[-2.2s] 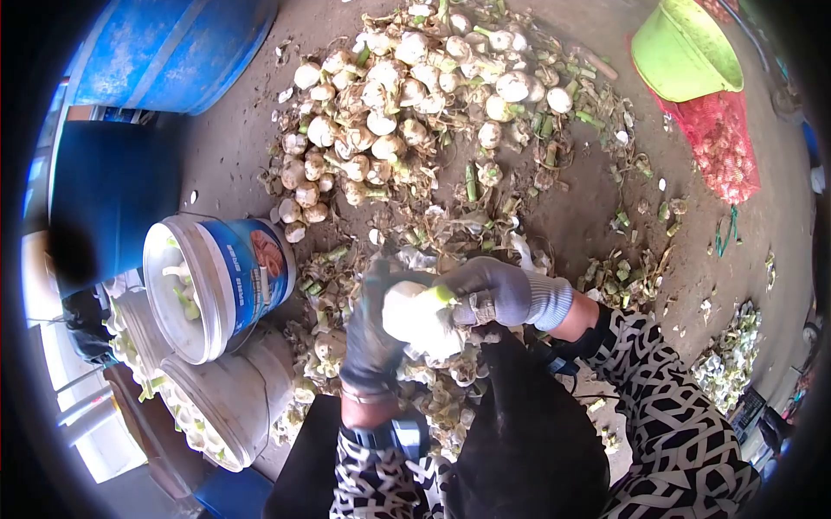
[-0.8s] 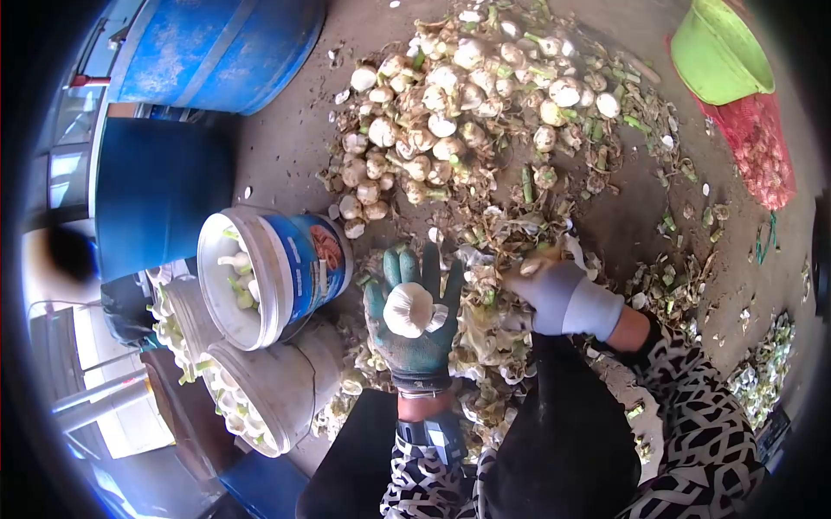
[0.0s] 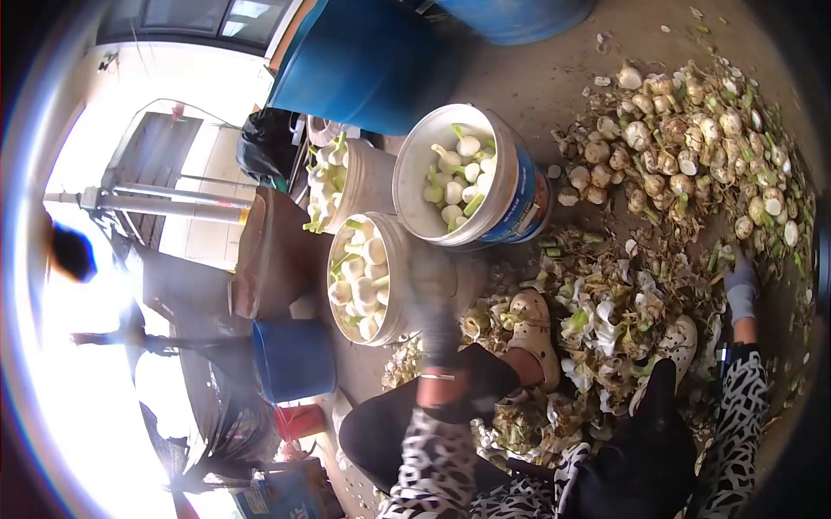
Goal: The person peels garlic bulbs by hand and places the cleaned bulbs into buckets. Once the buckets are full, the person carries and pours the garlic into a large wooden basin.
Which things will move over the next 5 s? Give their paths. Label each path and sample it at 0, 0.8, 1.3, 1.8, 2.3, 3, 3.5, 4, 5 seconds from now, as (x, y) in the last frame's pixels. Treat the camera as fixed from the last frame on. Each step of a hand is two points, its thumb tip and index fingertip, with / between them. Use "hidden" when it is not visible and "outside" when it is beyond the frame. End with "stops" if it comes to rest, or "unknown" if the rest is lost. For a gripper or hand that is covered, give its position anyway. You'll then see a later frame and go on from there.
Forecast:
garlic bulb: (730, 253) (674, 300) (673, 302) (664, 304) (674, 302) (667, 287) (682, 293) (683, 312) (625, 279)
left hand: (434, 278)/(414, 261) (677, 319)/(676, 273) (678, 321)/(670, 277) (670, 312)/(665, 277) (665, 265)/(670, 266) (663, 250)/(691, 252) (692, 281)/(693, 263) (701, 282)/(701, 281) (630, 249)/(651, 221)
right hand: (725, 267)/(737, 246) (684, 292)/(684, 282) (700, 289)/(690, 288) (683, 317)/(677, 320) (691, 330)/(680, 326) (730, 339)/(702, 350) (689, 328)/(697, 324) (700, 318)/(689, 334) (679, 365)/(672, 351)

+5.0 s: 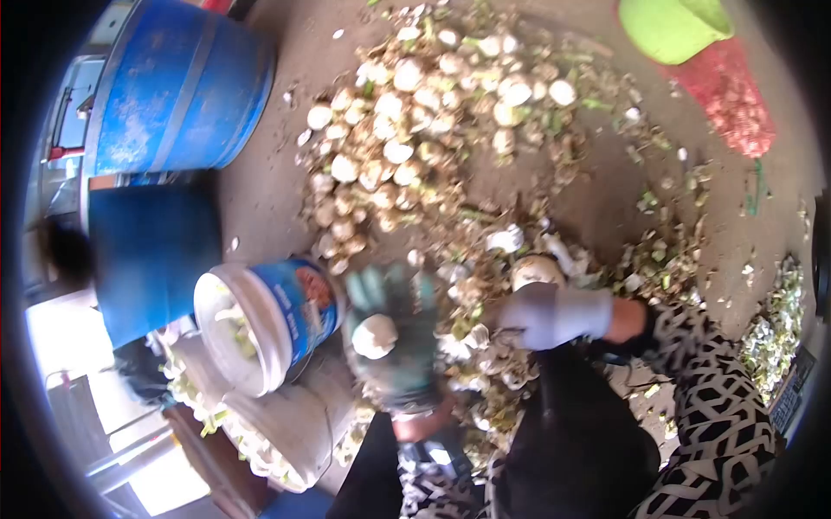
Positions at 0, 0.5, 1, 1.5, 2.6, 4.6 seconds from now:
garlic bulb: (504, 140) (504, 140) (466, 270) (453, 281) (461, 296) (335, 379)
left hand: (344, 320)/(348, 277) (347, 306)/(374, 286) (489, 286)/(442, 246) (447, 290)/(458, 265) (414, 306)/(439, 271) (336, 372)/(313, 359)
right hand: (508, 339)/(488, 336) (530, 163)/(528, 146) (504, 228)/(497, 214) (487, 260)/(480, 261) (462, 312)/(477, 278) (505, 264)/(508, 252)

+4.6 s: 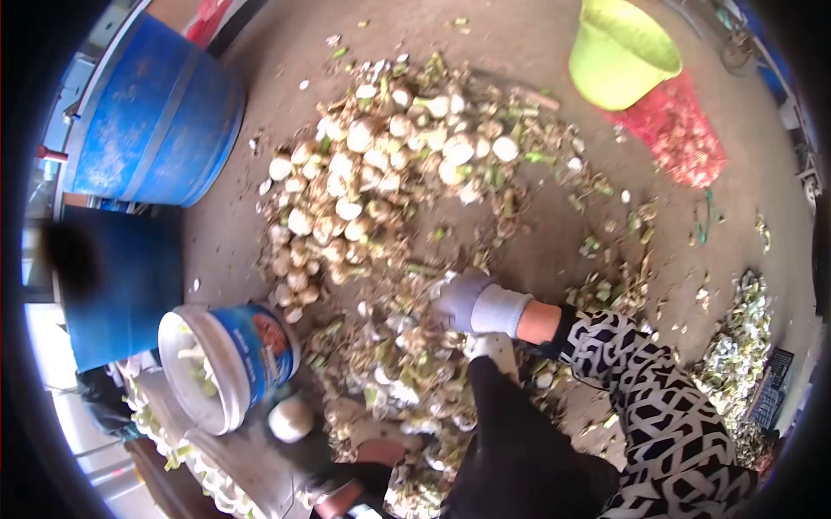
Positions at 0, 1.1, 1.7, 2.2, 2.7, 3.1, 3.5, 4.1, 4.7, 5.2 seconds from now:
garlic bulb: hidden (408, 334) (388, 363) (379, 365) (375, 374) (376, 386) (294, 390) hidden hidden hidden
garlic bulb: (453, 171) (453, 171) (453, 171) (453, 171) (453, 171) (453, 171) (453, 171) (411, 284) (340, 376) (340, 380)
left hand: (291, 412)/(270, 398) (440, 344)/(368, 312) (406, 354)/(380, 334) (377, 376)/(369, 349) (347, 380)/(353, 342) (335, 390)/(349, 348) (264, 404)/(277, 382) (283, 419)/(248, 406) (383, 375)/(333, 350) (362, 385)/(331, 348)
right hand: (445, 314)/(448, 303) (422, 324)/(424, 310) (414, 348)/(404, 356) (420, 338)/(405, 350) (403, 385)/(400, 346) (436, 380)/(437, 372) (467, 354)/(451, 346) (422, 268)/(406, 252) (361, 355)/(355, 344) (360, 352)/(367, 350)

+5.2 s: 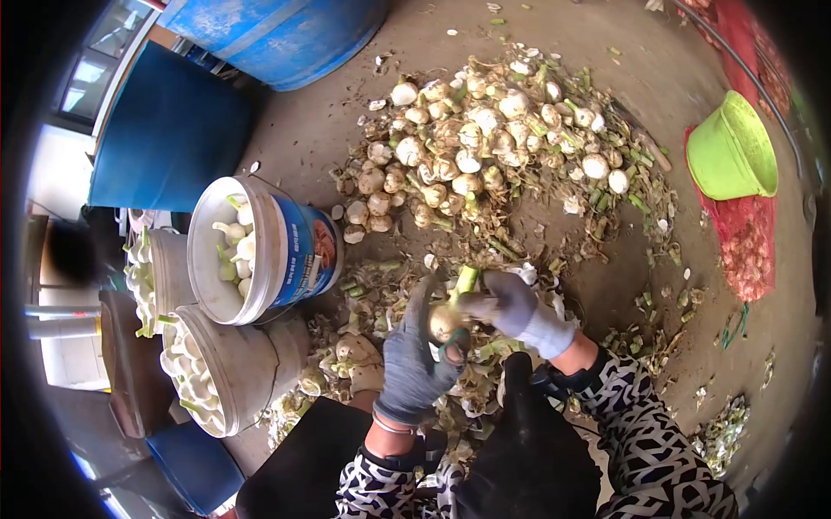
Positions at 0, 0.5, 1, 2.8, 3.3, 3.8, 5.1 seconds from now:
garlic bulb: (447, 322) (450, 339) (438, 329) hidden hidden hidden hidden
garlic bulb: (618, 182) (618, 182) (618, 182) (619, 177) (605, 198) (532, 274) (503, 316)
left hand: (462, 335)/(430, 285) (423, 304)/(442, 298) (434, 318)/(438, 301) (170, 342)/(155, 332) (511, 329)/(508, 309) (544, 296)/(532, 245) (514, 329)/(504, 297)
right hand: (461, 301)/(458, 302) (474, 345)/(464, 349) (471, 320)/(460, 328) (618, 185)/(624, 172) (615, 214)/(626, 213) (549, 253)/(540, 247) (547, 326)/(535, 338)

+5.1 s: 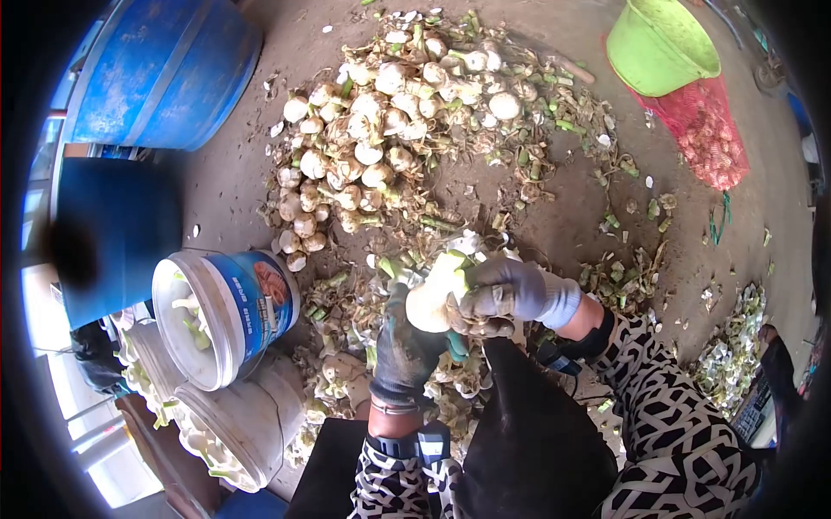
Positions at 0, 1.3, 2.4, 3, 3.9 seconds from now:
garlic bulb: (430, 306) (415, 309) (502, 231) (509, 243) (463, 282)
left hand: (450, 315)/(427, 286) (415, 314)/(405, 282) (392, 294)/(410, 286) (493, 291)/(467, 254) (482, 299)/(438, 267)
right hand: (470, 308)/(464, 323) (448, 323)/(436, 325) (558, 239)/(558, 215) (514, 246)/(507, 229) (487, 255)/(475, 247)

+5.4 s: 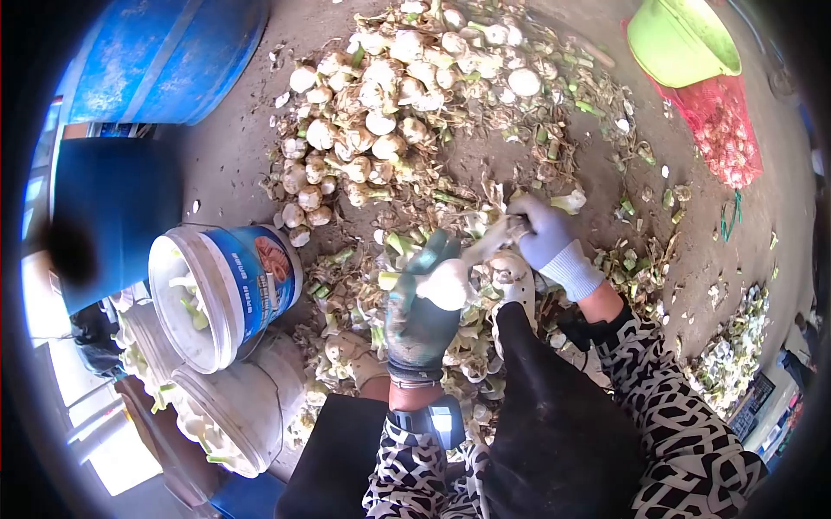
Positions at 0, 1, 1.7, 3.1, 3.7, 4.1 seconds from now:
garlic bulb: (445, 284) (156, 399) hidden hidden hidden hidden
garlic bulb: (523, 82) (521, 111) (330, 407) outside outside outside
left hand: (404, 282)/(426, 259) (135, 407)/(138, 393) (291, 511)/(230, 452) outside outside outside/(363, 516)
right hand: (517, 219)/(514, 212) (521, 113)/(522, 93) (371, 430)/(331, 361) outside outside outside

